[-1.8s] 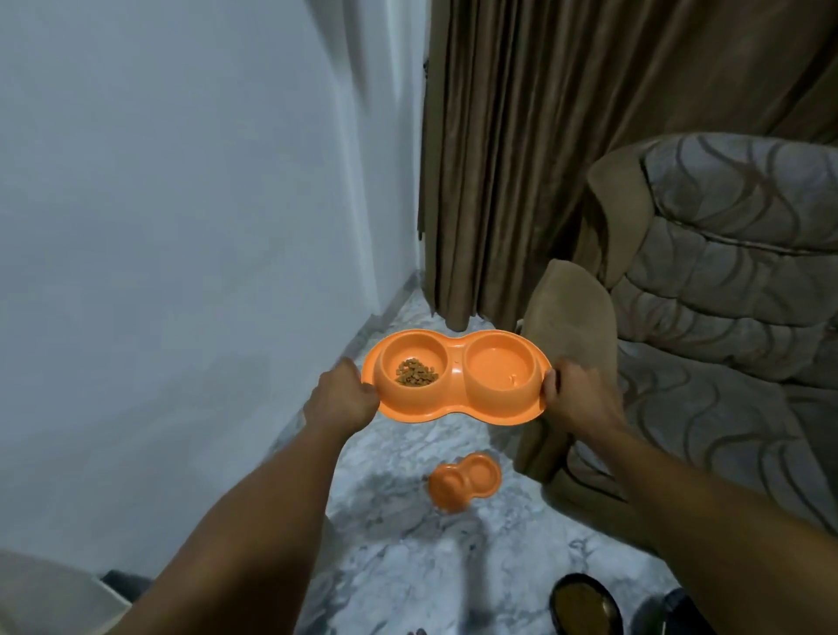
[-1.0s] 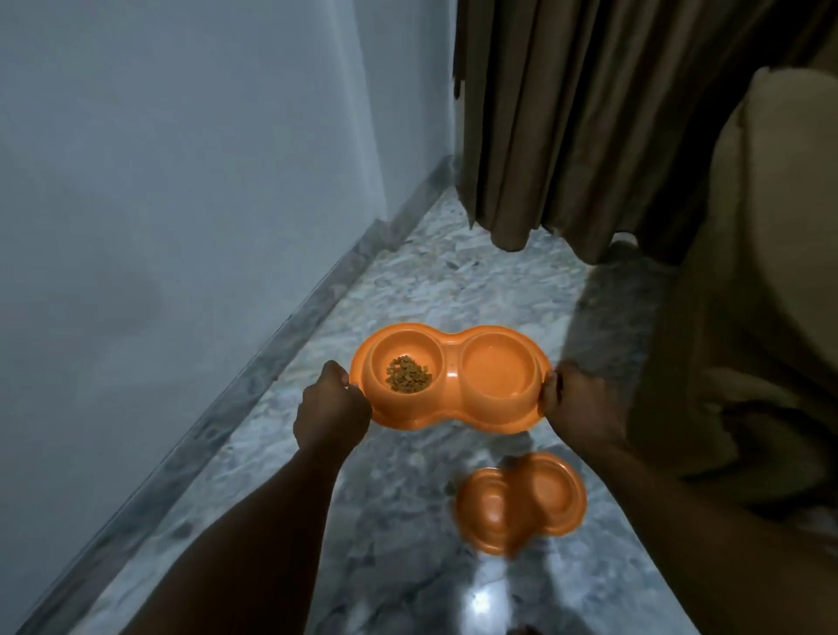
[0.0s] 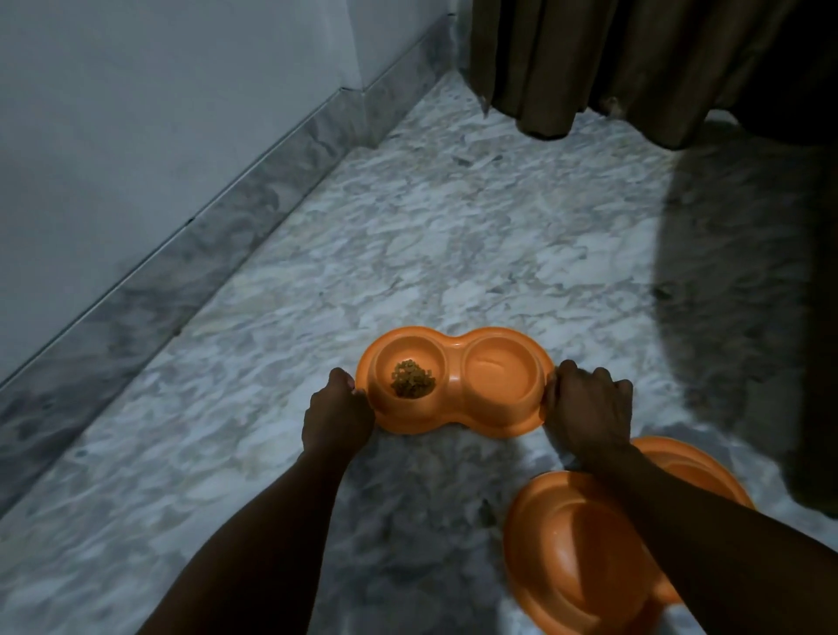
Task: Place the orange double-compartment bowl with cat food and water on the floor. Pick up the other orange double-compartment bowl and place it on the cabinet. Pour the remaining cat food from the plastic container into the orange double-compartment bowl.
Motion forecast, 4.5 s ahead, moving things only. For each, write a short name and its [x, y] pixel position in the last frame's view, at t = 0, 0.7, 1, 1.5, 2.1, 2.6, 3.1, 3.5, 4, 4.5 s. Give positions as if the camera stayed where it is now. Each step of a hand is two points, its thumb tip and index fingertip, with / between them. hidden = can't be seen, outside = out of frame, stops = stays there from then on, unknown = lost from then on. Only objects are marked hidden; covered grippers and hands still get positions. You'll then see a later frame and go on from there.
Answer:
orange double pet bowl: [454, 381] [482, 400] stops
orange double pet bowl: [626, 537] [630, 537] [623, 540] outside hidden hidden hidden hidden hidden hidden
left hand: [360, 396]/[354, 392] [512, 562]/[481, 534] [499, 548]/[487, 533] outside unknown
right hand: [556, 378]/[567, 395] [764, 505]/[765, 513] [755, 525]/[747, 532] outside unknown

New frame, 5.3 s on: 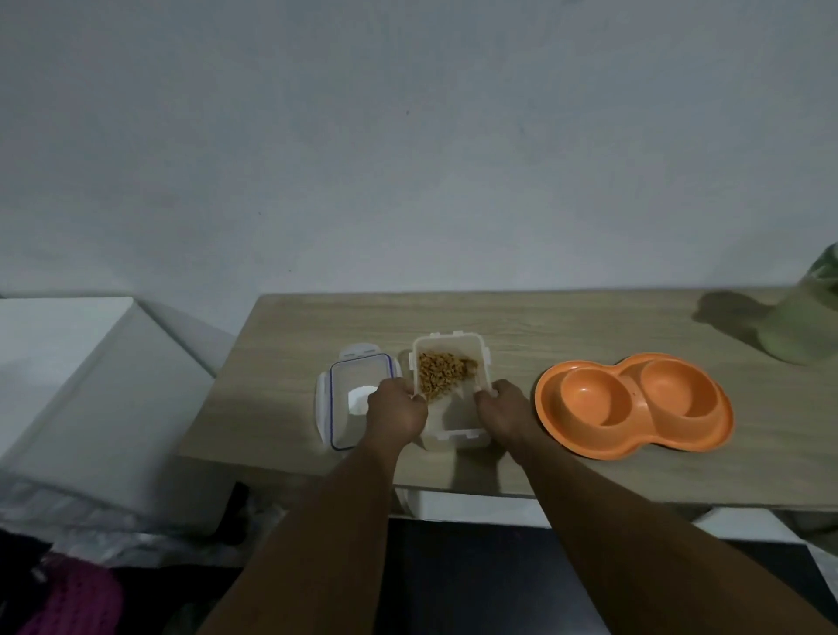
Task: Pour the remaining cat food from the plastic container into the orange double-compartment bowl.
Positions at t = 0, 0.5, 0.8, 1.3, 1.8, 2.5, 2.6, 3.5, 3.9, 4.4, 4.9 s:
clear plastic cat food container: [450, 389] [583, 319] [690, 348] [681, 380] [677, 384] [671, 380] [670, 379] [664, 379] [660, 376] [672, 383] [679, 380]
left hand: [418, 398]/[422, 401] [536, 328]/[540, 337] [548, 403]/[527, 413] [541, 443]/[531, 405] [547, 437]/[547, 402] [562, 466]/[542, 400] [561, 467]/[542, 400] [559, 473]/[543, 402] [558, 475]/[544, 401] [557, 474]/[543, 401] [568, 430]/[552, 392]
right hand: [477, 388]/[482, 392] [624, 315]/[622, 320] [756, 326]/[740, 333] [721, 342]/[723, 337] [689, 356]/[710, 337] [679, 367]/[700, 335] [671, 367]/[698, 332] [662, 372]/[692, 333] [656, 373]/[684, 333] [680, 364]/[704, 339] [752, 371]/[731, 377]

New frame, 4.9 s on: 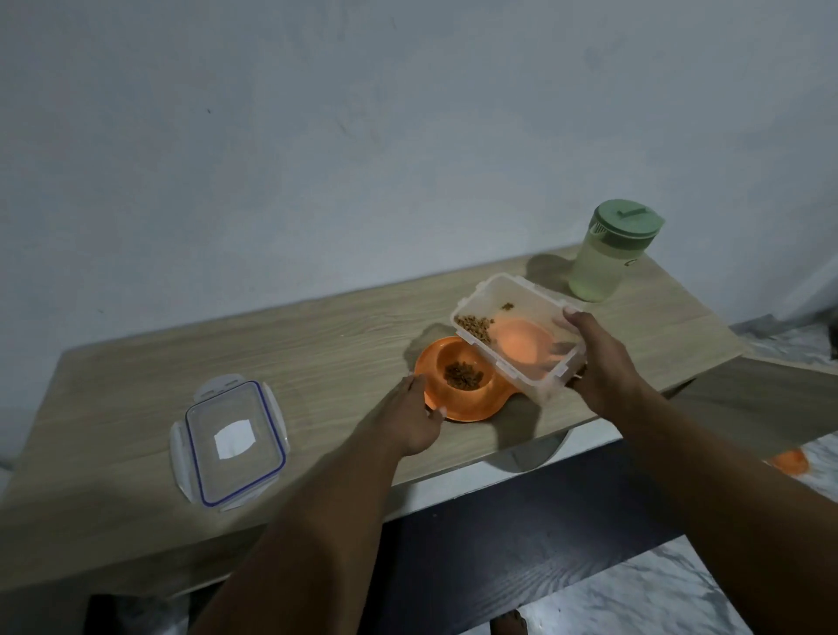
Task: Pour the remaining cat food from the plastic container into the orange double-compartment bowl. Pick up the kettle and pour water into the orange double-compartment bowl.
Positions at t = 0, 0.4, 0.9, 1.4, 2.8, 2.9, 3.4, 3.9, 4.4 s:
clear plastic cat food container: [519, 334] [404, 343] [342, 384] stops
green lidded water pitcher: [613, 250] [613, 250] [613, 250] [613, 250] [609, 248] [610, 247] [612, 246] [608, 257] [590, 267]
left hand: [446, 403]/[426, 372] [383, 343]/[377, 360] [305, 385]/[305, 379] [306, 379]/[303, 387] [557, 371]/[508, 316] stops
right hand: [564, 314]/[553, 322] [445, 330]/[429, 338] [370, 386]/[377, 390] [369, 382]/[384, 389] [662, 200]/[626, 223] [655, 197]/[617, 220] [643, 203]/[619, 215] [631, 216]/[610, 229] [608, 230]/[595, 246]

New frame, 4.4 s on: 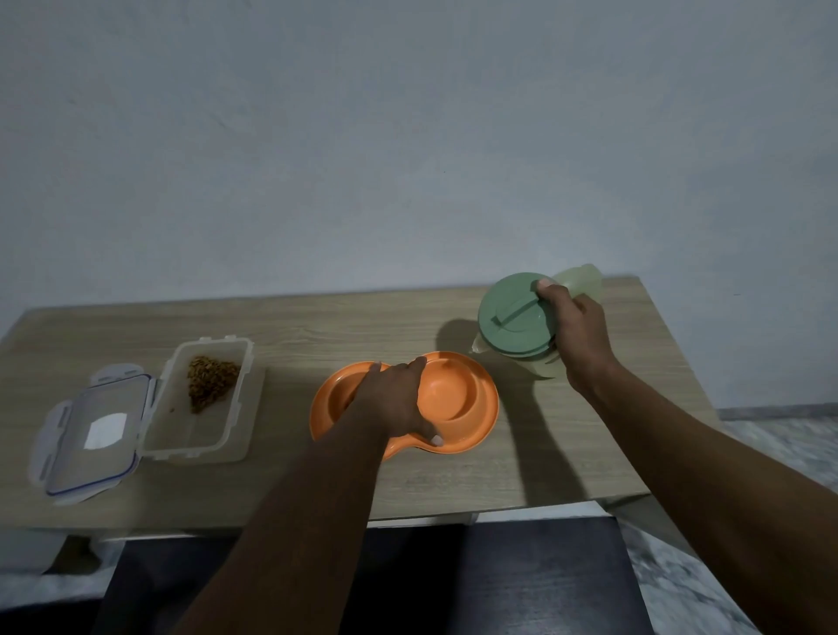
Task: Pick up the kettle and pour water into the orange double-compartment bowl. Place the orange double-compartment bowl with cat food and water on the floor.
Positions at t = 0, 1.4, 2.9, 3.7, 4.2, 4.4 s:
orange double pet bowl: [403, 406] [403, 406] [403, 406] [406, 408] [432, 415] [482, 441]
green lidded water pitcher: [522, 323] [513, 293] [552, 304] stops
left hand: [445, 444]/[425, 357] [441, 432]/[427, 365] [454, 421]/[418, 352] [315, 438]/[303, 426] [324, 420]/[313, 413] [354, 426]/[345, 414]
right hand: [541, 282]/[527, 299] [528, 250]/[519, 269] [620, 307]/[586, 321] [492, 386]/[497, 396] [546, 413]/[555, 434] [625, 473]/[631, 499]

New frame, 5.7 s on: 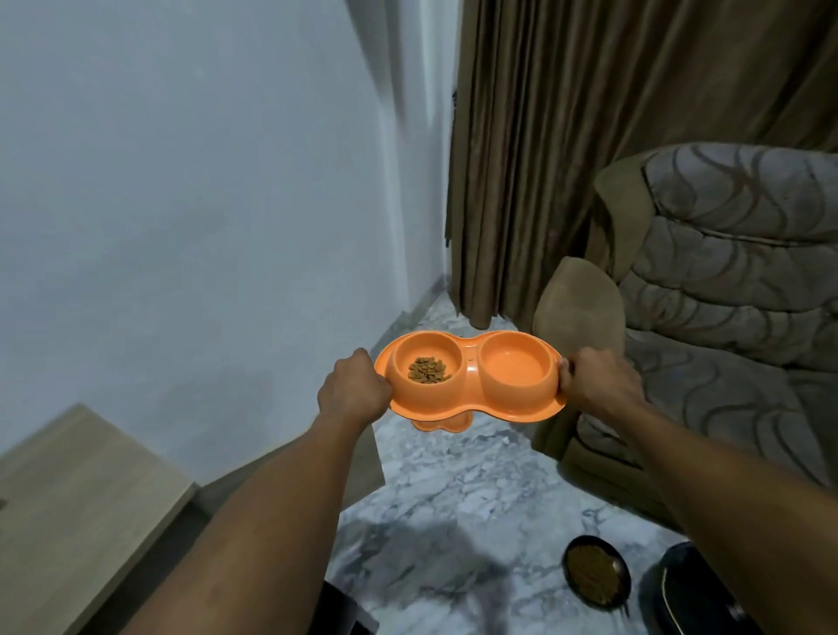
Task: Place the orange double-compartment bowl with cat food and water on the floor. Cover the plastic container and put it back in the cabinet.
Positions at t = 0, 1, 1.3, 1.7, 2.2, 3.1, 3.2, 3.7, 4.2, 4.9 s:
orange double pet bowl: [471, 376] [469, 331] [467, 372] [464, 429] [460, 448] stops
left hand: [370, 378]/[368, 373] [412, 333]/[410, 333] [421, 375]/[418, 374] [429, 434]/[426, 433] [427, 453]/[424, 450] [426, 455]/[423, 450] [426, 455]/[423, 450] [436, 443]/[430, 430] [442, 400]/[436, 387] [353, 356]/[335, 338]
right hand: [560, 359]/[575, 381] [520, 323]/[527, 336] [509, 367]/[516, 377] [497, 421]/[502, 427] [490, 440]/[496, 447] [488, 441]/[491, 448] [488, 441]/[492, 449] [482, 439]/[486, 435] [470, 397]/[471, 387] [397, 322]/[387, 304]

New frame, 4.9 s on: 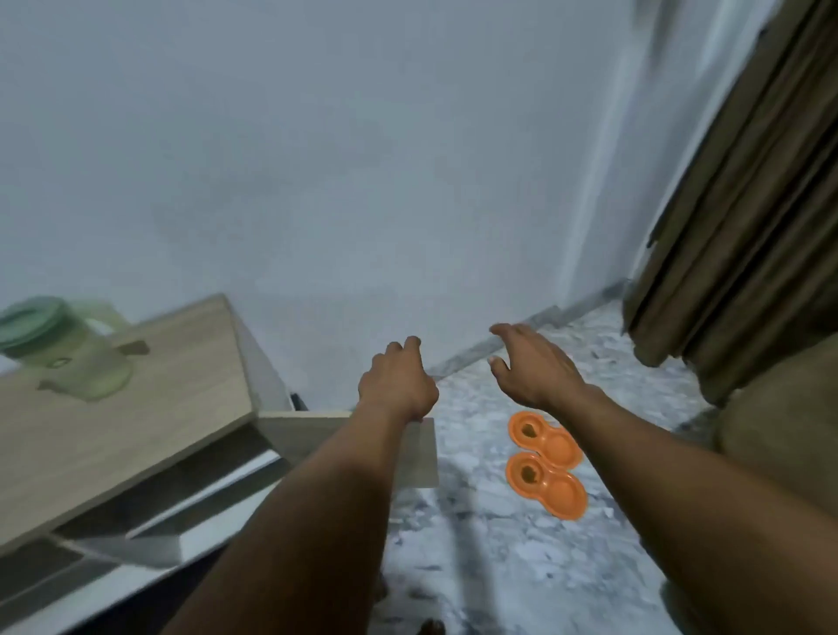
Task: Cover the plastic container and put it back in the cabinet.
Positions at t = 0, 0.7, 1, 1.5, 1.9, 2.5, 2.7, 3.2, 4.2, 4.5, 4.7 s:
left hand: [421, 372]/[414, 340] outside outside outside outside outside outside outside outside outside outside
right hand: [494, 353]/[495, 322] outside outside outside outside outside outside outside outside outside outside

